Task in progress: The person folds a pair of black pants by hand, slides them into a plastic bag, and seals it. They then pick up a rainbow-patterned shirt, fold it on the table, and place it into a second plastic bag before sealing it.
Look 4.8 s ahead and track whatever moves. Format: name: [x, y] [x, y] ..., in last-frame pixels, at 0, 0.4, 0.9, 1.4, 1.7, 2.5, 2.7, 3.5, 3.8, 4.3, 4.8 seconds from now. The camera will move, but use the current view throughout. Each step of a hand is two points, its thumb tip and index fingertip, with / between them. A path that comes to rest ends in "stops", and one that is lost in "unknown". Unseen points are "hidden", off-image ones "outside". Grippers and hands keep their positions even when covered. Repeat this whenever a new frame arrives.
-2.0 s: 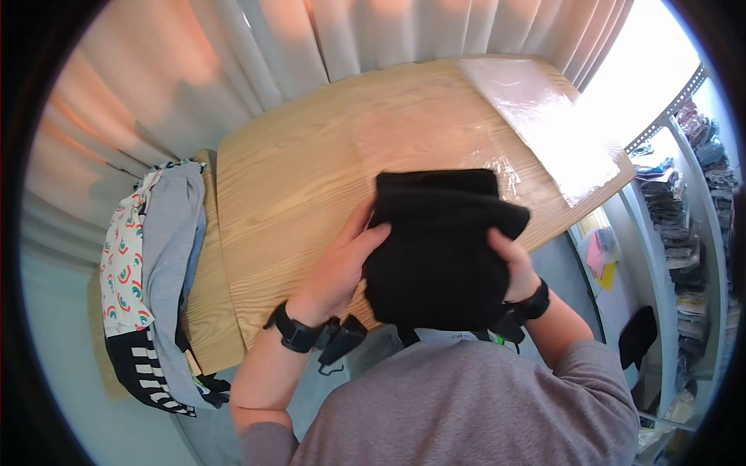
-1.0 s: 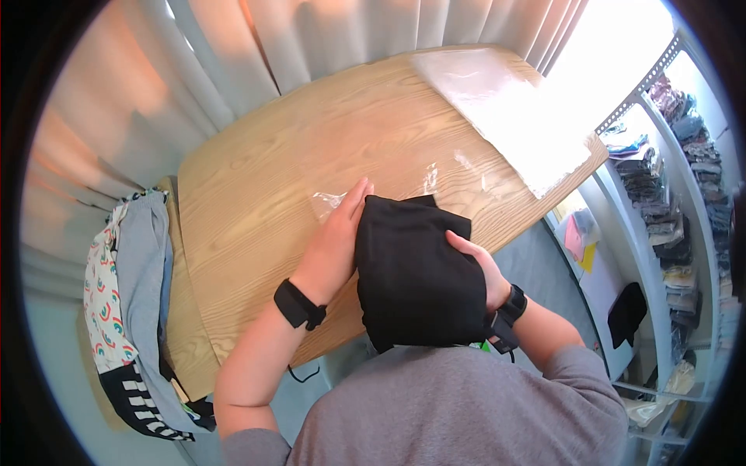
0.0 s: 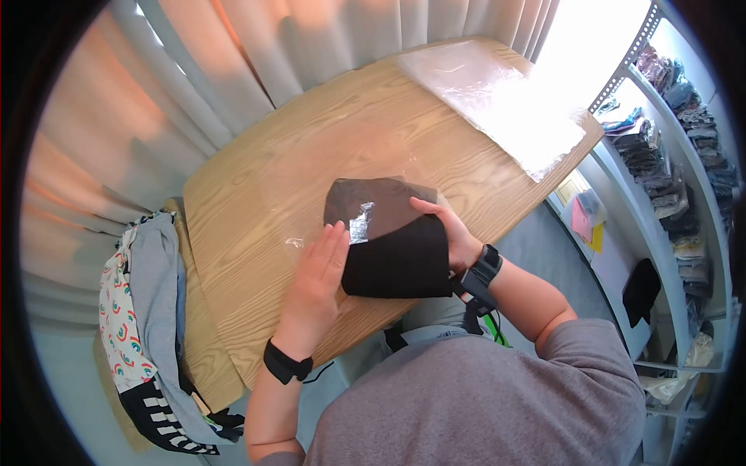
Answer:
folded black pants: [390, 239] [384, 231] [373, 222] [365, 212] [338, 190] [304, 163] [305, 166] [317, 150] [302, 162] [318, 159] [326, 197]
clear plastic bag: [350, 192] [335, 186] [341, 188] [341, 198] [334, 205] [328, 195] [330, 196] [335, 195] [337, 207] [344, 205] [347, 234]
left hand: [333, 276]/[350, 234] [348, 285]/[364, 246] [368, 321]/[366, 295] [372, 321]/[359, 291] [374, 321]/[366, 294] [370, 319]/[365, 298] [370, 320]/[365, 299] [370, 322]/[366, 303] [355, 335]/[356, 329] [294, 254]/[299, 271] [283, 315]/[279, 283]
right hand: [414, 201]/[390, 217] [412, 211]/[395, 218] [403, 210]/[388, 207] [393, 202]/[379, 199] [363, 190]/[349, 189] [345, 135]/[339, 139] [347, 135]/[345, 138] [333, 160]/[324, 162] [355, 271]/[342, 264] [421, 182]/[426, 196] [456, 233]/[439, 202]

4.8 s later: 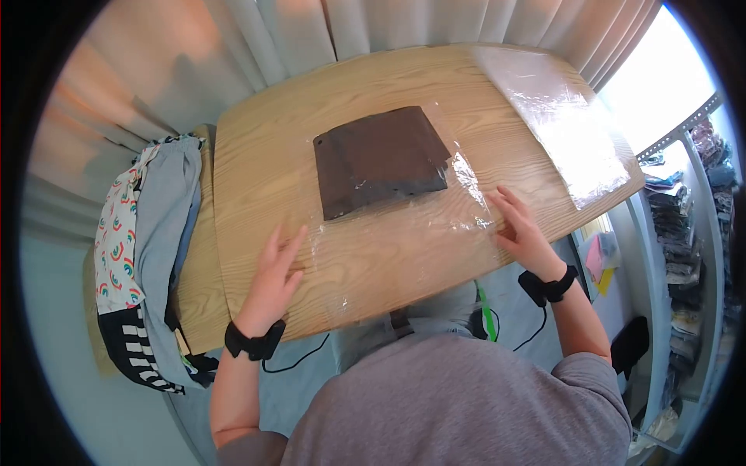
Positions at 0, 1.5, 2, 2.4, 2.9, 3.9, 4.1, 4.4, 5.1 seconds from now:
folded black pants: [380, 161] [382, 196] [383, 215] [387, 228] [381, 226] [373, 210] stops
clear plastic bag: [390, 204] [382, 191] [383, 205] [380, 212] [382, 217] [380, 208] [380, 206] [379, 212] [374, 212]
left hand: [299, 270]/[305, 236] [273, 233]/[295, 249] [294, 262]/[311, 277] [299, 253]/[308, 275] [304, 251]/[311, 269] unknown
right hand: [498, 234]/[491, 200] [507, 189]/[493, 197] [481, 237]/[473, 236] [480, 222]/[480, 241] [397, 268]/[385, 232] [405, 248]/[386, 212] [407, 249]/[387, 212] [416, 261]/[392, 221] [424, 249]/[400, 220]

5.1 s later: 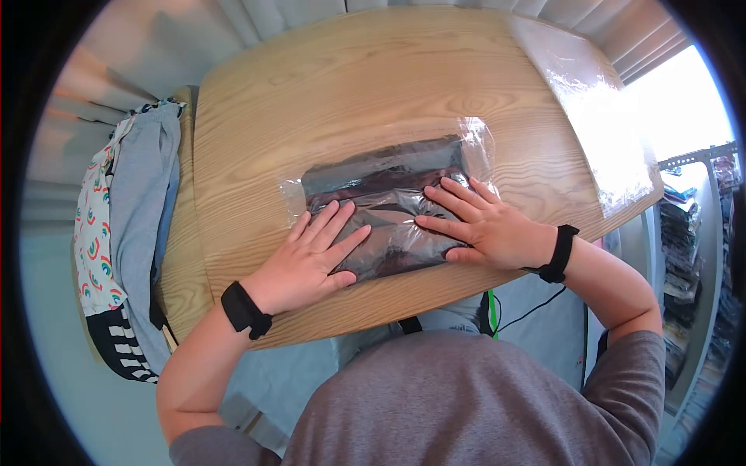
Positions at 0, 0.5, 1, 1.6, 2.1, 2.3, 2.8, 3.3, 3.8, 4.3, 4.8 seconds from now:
folded black pants: [387, 205] [399, 223] [401, 221] [401, 255] [381, 231] [379, 232] [377, 226] [376, 220] [374, 214] stops
clear plastic bag: [389, 204] [402, 222] [401, 218] [401, 255] [382, 234] [381, 235] [378, 228] [379, 226] [378, 221] stops
left hand: [353, 279]/[362, 229] [343, 285]/[358, 236] [328, 298]/[327, 258] [221, 230]/[232, 241] [250, 182]/[265, 193] [261, 185]/[272, 196] [264, 186]/[272, 199] stops
right hand: [448, 256]/[422, 218] [478, 264]/[448, 218] [506, 252]/[490, 222] [576, 180]/[557, 190] [478, 140]/[471, 157] [467, 146]/[463, 159] [463, 148]/[464, 164] [465, 151]/[466, 168] [468, 127]/[468, 153] [454, 120]/[464, 138] [454, 127]/[464, 141]

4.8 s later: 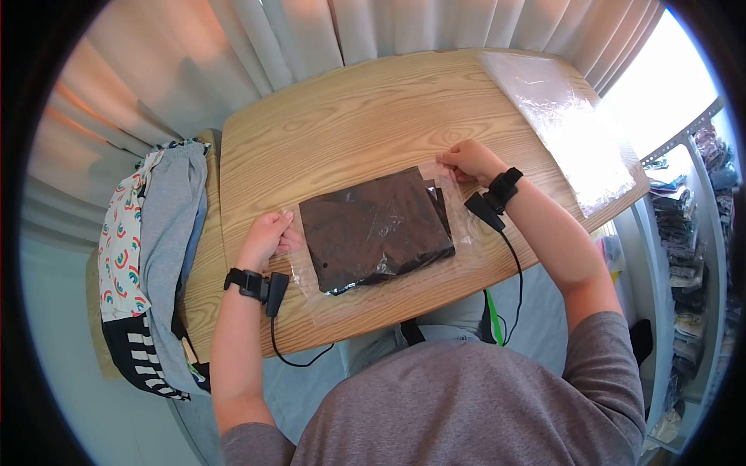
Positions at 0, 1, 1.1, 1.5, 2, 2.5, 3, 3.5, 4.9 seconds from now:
folded black pants: [377, 230] [365, 153] [360, 127] [353, 96] [351, 87] stops
clear plastic bag: [380, 234] [365, 155] [362, 130] [354, 99] [352, 86] stops
rainbow-patterned shirt: [121, 247] [121, 247] [121, 247] [121, 247] [121, 247] [121, 247] [118, 245] [106, 249] [332, 248]
left hand: [289, 212]/[290, 228] [301, 187]/[303, 198] [298, 159]/[301, 168] [285, 148]/[295, 155] [289, 150]/[296, 155] [152, 233]/[150, 233] [121, 282]/[116, 286] [106, 266]/[107, 265] [168, 206]/[174, 199]
right hand: [436, 157]/[445, 168] [448, 143]/[446, 153] [444, 118]/[441, 128] [370, 113]/[364, 122] [364, 140]/[356, 140] [406, 179]/[386, 180] [408, 180]/[387, 182] [406, 180]/[386, 183] [322, 183]/[332, 193]

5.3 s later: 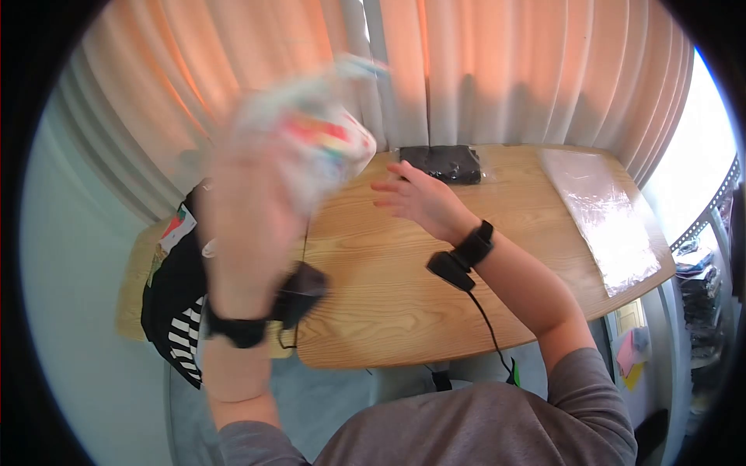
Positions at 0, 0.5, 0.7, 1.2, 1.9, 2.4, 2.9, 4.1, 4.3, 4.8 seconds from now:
rainbow-patterned shirt: [312, 140] [409, 294] [408, 291] [416, 296] [480, 261] [463, 267] [467, 279] [469, 265] [468, 264] [464, 273]
left hand: [283, 161]/[283, 125] [422, 282]/[421, 260] [389, 234]/[385, 224] [421, 209]/[423, 204] [502, 165]/[501, 145] [383, 321]/[390, 299] [370, 355]/[379, 343] [374, 287]/[377, 294] [377, 294]/[380, 300] [371, 296]/[370, 298]
right hand: [408, 165]/[386, 170] [507, 273]/[493, 275] [504, 287]/[495, 280] [508, 308]/[505, 289] [571, 293]/[579, 277] [571, 296]/[578, 282] [580, 320]/[585, 306] [575, 277]/[573, 288] [575, 280]/[574, 286] [570, 285]/[574, 287]

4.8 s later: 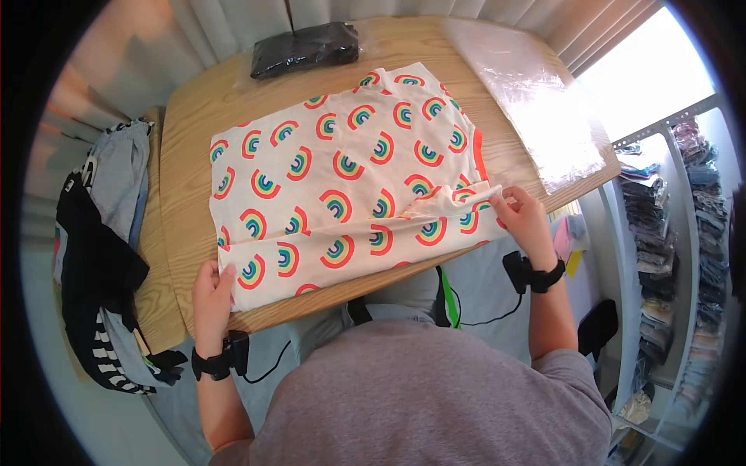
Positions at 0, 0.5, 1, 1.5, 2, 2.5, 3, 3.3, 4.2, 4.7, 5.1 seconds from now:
rainbow-patterned shirt: [344, 192] [342, 196] [349, 194] [348, 196] [338, 195] [345, 191] [345, 192] [335, 203] [341, 227] [348, 225] [355, 222]
left hand: [229, 266]/[231, 267] [229, 268]/[232, 274] [225, 265]/[232, 269] [220, 266]/[225, 269] [212, 270]/[212, 273] [191, 161]/[183, 151] [223, 150]/[219, 142] [196, 178]/[192, 171] [190, 236]/[194, 227] [221, 205]/[219, 210] [213, 229]/[211, 249]
right hand: [497, 200]/[503, 201] [475, 211]/[475, 196] [516, 204]/[515, 209] [499, 216]/[510, 220] [428, 189]/[425, 180] [411, 85]/[405, 77] [409, 96]/[409, 83] [447, 123]/[444, 109] [479, 193]/[480, 177] [473, 144]/[476, 141] [480, 163]/[482, 136]

